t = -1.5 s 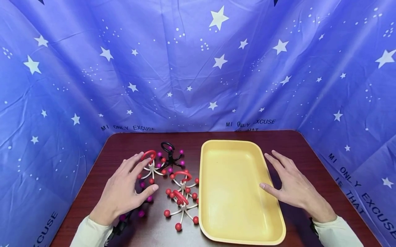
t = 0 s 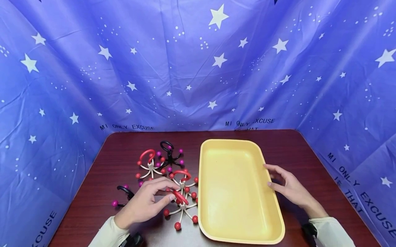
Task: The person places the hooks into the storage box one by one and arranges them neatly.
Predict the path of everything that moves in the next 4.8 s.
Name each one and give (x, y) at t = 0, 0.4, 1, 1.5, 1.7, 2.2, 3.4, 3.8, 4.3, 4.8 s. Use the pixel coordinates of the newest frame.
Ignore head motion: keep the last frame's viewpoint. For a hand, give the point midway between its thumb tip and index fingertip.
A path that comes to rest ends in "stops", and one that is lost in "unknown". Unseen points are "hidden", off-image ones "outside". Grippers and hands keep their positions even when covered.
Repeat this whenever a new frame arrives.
red and cream multi-prong hook: (183, 207) (183, 206) (182, 206) (178, 205) (177, 204) (175, 202) (189, 188) (200, 183) (214, 178) (223, 170)
left hand: (180, 194) (181, 197) (181, 196) (177, 194) (176, 191) (174, 189) (188, 173) (202, 169) (218, 162) (227, 154)

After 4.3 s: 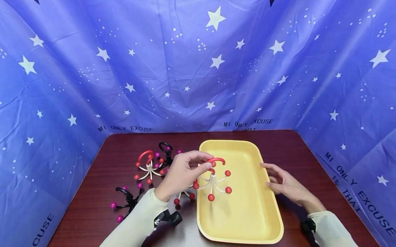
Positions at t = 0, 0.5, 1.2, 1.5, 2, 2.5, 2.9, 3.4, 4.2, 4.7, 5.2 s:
red and cream multi-prong hook: (213, 178) (221, 170) (233, 159) (238, 157) stops
left hand: (216, 162) (225, 154) (239, 145) (245, 144) (246, 143) (248, 146) (248, 146) (245, 142) (239, 141) (226, 143) (209, 146)

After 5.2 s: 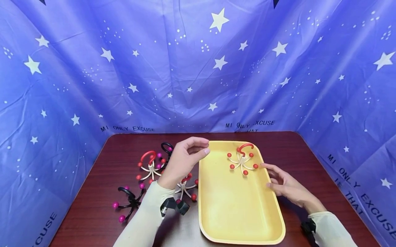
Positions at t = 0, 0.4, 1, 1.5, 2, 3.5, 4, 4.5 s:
red and cream multi-prong hook: (184, 186) (184, 186) (184, 186) (184, 186) (184, 186) (180, 182) (177, 178) (178, 171)
left hand: (212, 147) (198, 153) (187, 167) (186, 175) (188, 177) (183, 168) (180, 162) (182, 153)

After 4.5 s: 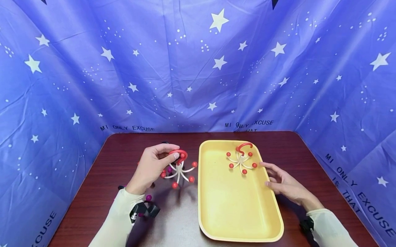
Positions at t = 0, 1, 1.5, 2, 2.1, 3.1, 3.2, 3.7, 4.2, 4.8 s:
red and cream multi-prong hook: (179, 169) (190, 156) (199, 152) (210, 153) (212, 154) (217, 159) stops
left hand: (182, 152) (196, 138) (206, 135) (219, 136) (221, 137) (226, 145) (226, 146) (225, 148) (224, 146) (219, 142)

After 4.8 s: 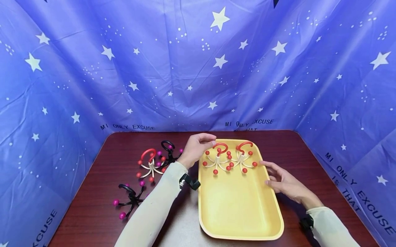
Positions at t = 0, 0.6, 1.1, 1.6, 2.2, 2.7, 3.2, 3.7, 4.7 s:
left hand: (219, 141) (209, 139) (195, 143) (180, 144) (162, 148) (145, 152) (133, 157) (127, 170) (126, 184)

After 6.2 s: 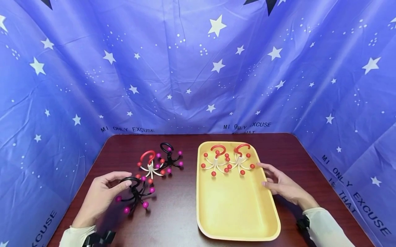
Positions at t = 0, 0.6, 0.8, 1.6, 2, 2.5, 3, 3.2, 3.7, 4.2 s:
black hook with magenta ball tips: (137, 193) (142, 183) (146, 181) (164, 172) (177, 169) (194, 170) (209, 171) (214, 172) (226, 174) (238, 178)
left hand: (132, 179) (141, 168) (145, 166) (166, 156) (183, 154) (205, 156) (221, 156) (227, 156) (240, 160) (252, 164)

